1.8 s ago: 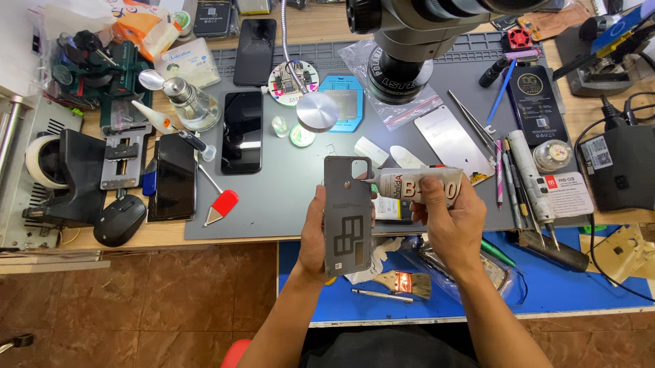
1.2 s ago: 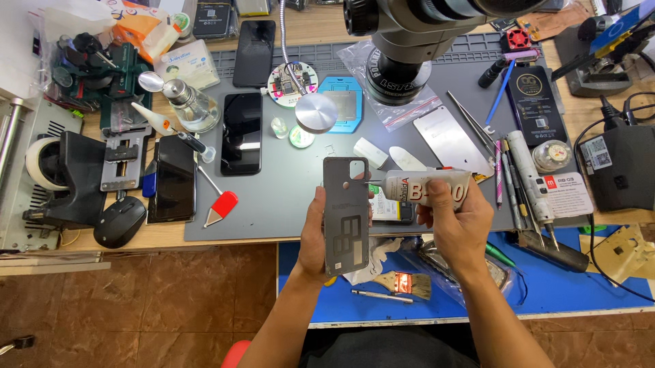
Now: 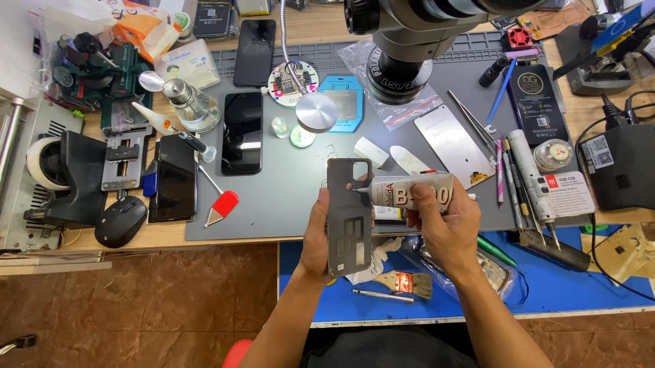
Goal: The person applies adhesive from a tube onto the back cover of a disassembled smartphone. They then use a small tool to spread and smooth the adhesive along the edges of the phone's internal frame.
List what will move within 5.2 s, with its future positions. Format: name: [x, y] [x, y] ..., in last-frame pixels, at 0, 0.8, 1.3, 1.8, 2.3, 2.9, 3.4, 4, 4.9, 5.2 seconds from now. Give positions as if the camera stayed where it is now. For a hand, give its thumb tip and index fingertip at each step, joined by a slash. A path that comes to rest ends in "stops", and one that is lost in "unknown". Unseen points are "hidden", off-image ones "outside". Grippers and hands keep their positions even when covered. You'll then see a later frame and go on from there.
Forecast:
gray phone back cover: [349, 217] [352, 218] [353, 219] [352, 219] [348, 219] [374, 241] [265, 221] [283, 211] stops
white adhesive tube: [410, 191] [407, 191] [408, 190] [412, 190] [456, 191] [442, 224] [544, 197] [556, 215] [484, 231] [480, 228]
small white tube cap: [472, 195] [472, 195] [472, 195] [472, 195] [472, 195] [472, 195] [472, 195] [472, 195] [431, 195] [431, 196]
left hand: [319, 188]/[367, 186] [322, 186]/[372, 190] [323, 189]/[372, 192] [323, 191]/[372, 191] [320, 183]/[373, 185] [361, 209]/[394, 214] [241, 203]/[255, 199] [412, 213]/[413, 199] [433, 199]/[439, 191] [432, 200]/[438, 192]
right hand: [423, 185]/[417, 190] [419, 183]/[413, 193] [421, 182]/[416, 192] [425, 180]/[420, 192] [482, 182]/[464, 192] [439, 242]/[459, 221] [544, 205]/[547, 183] [601, 227]/[558, 201] [476, 241]/[481, 206] [472, 240]/[476, 206]

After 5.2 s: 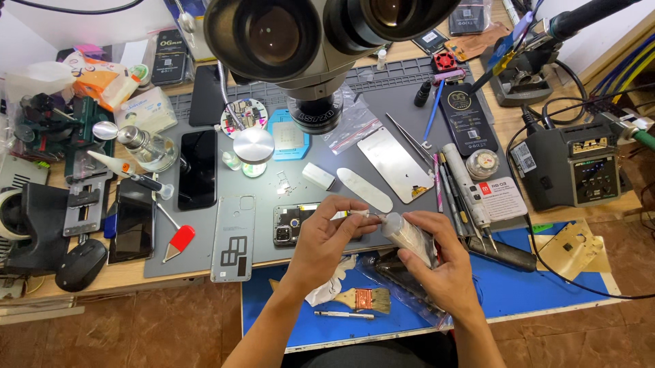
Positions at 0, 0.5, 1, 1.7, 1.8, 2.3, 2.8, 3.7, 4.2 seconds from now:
white adhesive tube: [410, 238] [408, 238] [405, 239] [405, 240] [404, 240] [404, 242] [404, 243] [339, 309] [344, 305]
small white tube cap: [359, 213] [357, 212] [353, 215] [352, 218] [352, 218] [351, 219] [350, 223] hidden hidden
left hand: [361, 216]/[367, 208] [358, 216]/[367, 208] [352, 217]/[361, 210] [350, 220]/[360, 214] [350, 220]/[361, 213] [348, 221]/[358, 216] [342, 224]/[357, 218] [330, 298]/[333, 289] [342, 289]/[334, 302]
right hand: [404, 250]/[405, 218] [403, 250]/[405, 217] [399, 251]/[400, 219] [399, 253]/[399, 221] [398, 253]/[399, 221] [397, 254]/[397, 222] [397, 257]/[395, 223] [340, 319]/[329, 299] [361, 300]/[360, 281]

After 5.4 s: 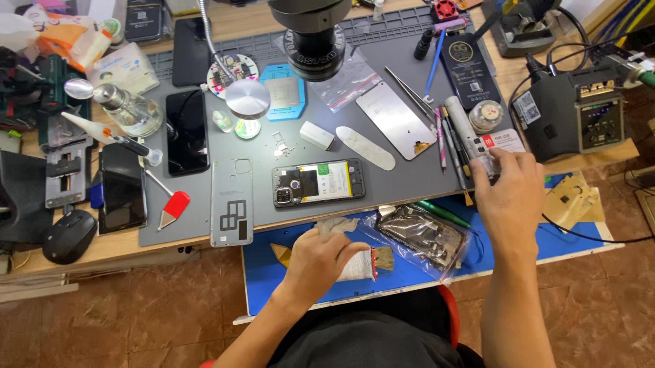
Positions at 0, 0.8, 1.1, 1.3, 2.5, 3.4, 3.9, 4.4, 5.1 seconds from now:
white electric screwdriver: [470, 140] [477, 134] [460, 129] [478, 105] [436, 107] [376, 117] [375, 121] [375, 118] [469, 106]
left hand: [369, 250]/[345, 255] [301, 146]/[293, 155] [311, 147]/[308, 152] [360, 178]/[349, 165] [354, 164]/[348, 154] [307, 153]/[309, 143] [294, 144]/[292, 144] [305, 145]/[299, 142] [355, 174]/[348, 161]
right hand: [476, 164]/[494, 150] [486, 166]/[504, 155] [471, 157]/[467, 141] [457, 136]/[454, 112] [388, 120]/[397, 108] [345, 139]/[352, 127] [343, 144]/[349, 133] [343, 141]/[348, 127] [413, 129]/[419, 114]

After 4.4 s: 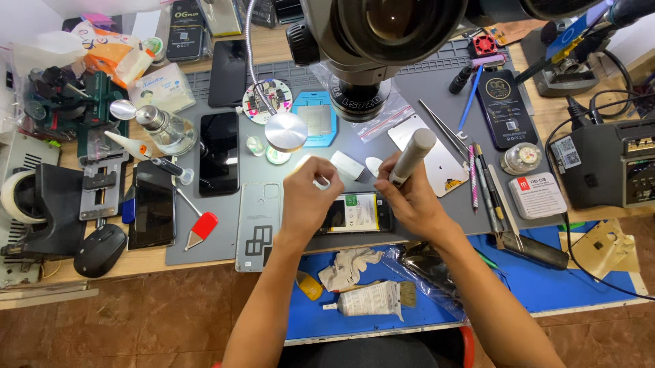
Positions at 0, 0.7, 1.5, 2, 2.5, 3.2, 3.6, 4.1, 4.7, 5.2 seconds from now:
white electric screwdriver: [410, 159] [519, 166] [520, 171] [509, 172] [442, 166] [415, 173] [410, 172] [409, 172] [489, 158] [489, 162]
left hand: [337, 179]/[332, 176] [388, 216]/[381, 201] [384, 209]/[375, 201] [387, 212]/[377, 204] [379, 215]/[385, 202] [313, 179]/[316, 177] [321, 178]/[319, 178] [319, 177]/[317, 174] [365, 198]/[356, 184] [377, 206]/[368, 192]
right hand: [377, 181]/[384, 167] [457, 185]/[464, 168] [458, 183]/[466, 168] [447, 182]/[458, 166] [399, 183]/[412, 169] [383, 192]/[391, 178] [381, 192]/[387, 178] [381, 193]/[385, 180] [432, 169]/[443, 159] [428, 171]/[443, 161]

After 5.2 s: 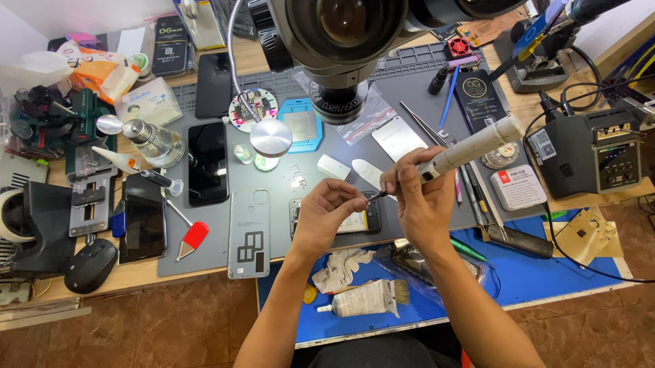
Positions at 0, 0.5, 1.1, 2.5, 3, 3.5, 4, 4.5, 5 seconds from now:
white electric screwdriver: [464, 152] [414, 157] [393, 163] [442, 150] [446, 147] [423, 142] [382, 148] [375, 153] [375, 152]
left hand: [363, 202]/[354, 190] [365, 206]/[369, 196] [326, 184]/[328, 177] [346, 199]/[338, 191] [357, 202]/[350, 193] [360, 199]/[356, 189] [352, 201]/[357, 189] [293, 182]/[294, 179] [304, 183]/[301, 183]
right hand: [408, 165]/[421, 155] [375, 176]/[387, 165] [363, 182]/[372, 170] [390, 169]/[401, 159] [395, 165]/[408, 153] [376, 162]/[387, 150] [354, 171]/[364, 161] stops

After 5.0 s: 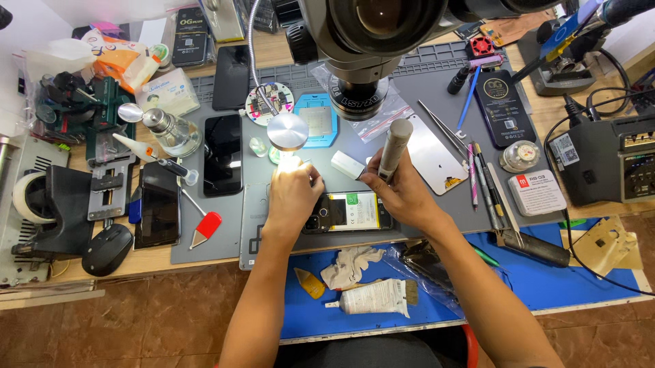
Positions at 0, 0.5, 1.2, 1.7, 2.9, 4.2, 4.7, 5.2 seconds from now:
white electric screwdriver: [393, 151] [446, 144] [504, 156] [480, 161] [393, 166] [488, 159] [497, 170] [434, 171]
left hand: [318, 179]/[315, 179] [316, 176]/[316, 178] [372, 205]/[365, 193] [384, 211]/[373, 198] [318, 179]/[318, 177] [367, 210]/[360, 199] [382, 215]/[376, 202] [378, 218]/[386, 202]
right hand: [368, 172]/[376, 161] [397, 161]/[409, 150] [445, 170]/[454, 159] [419, 177]/[432, 167] [368, 190]/[375, 178] [427, 178]/[440, 162] [435, 184]/[446, 171] [395, 189]/[408, 176]

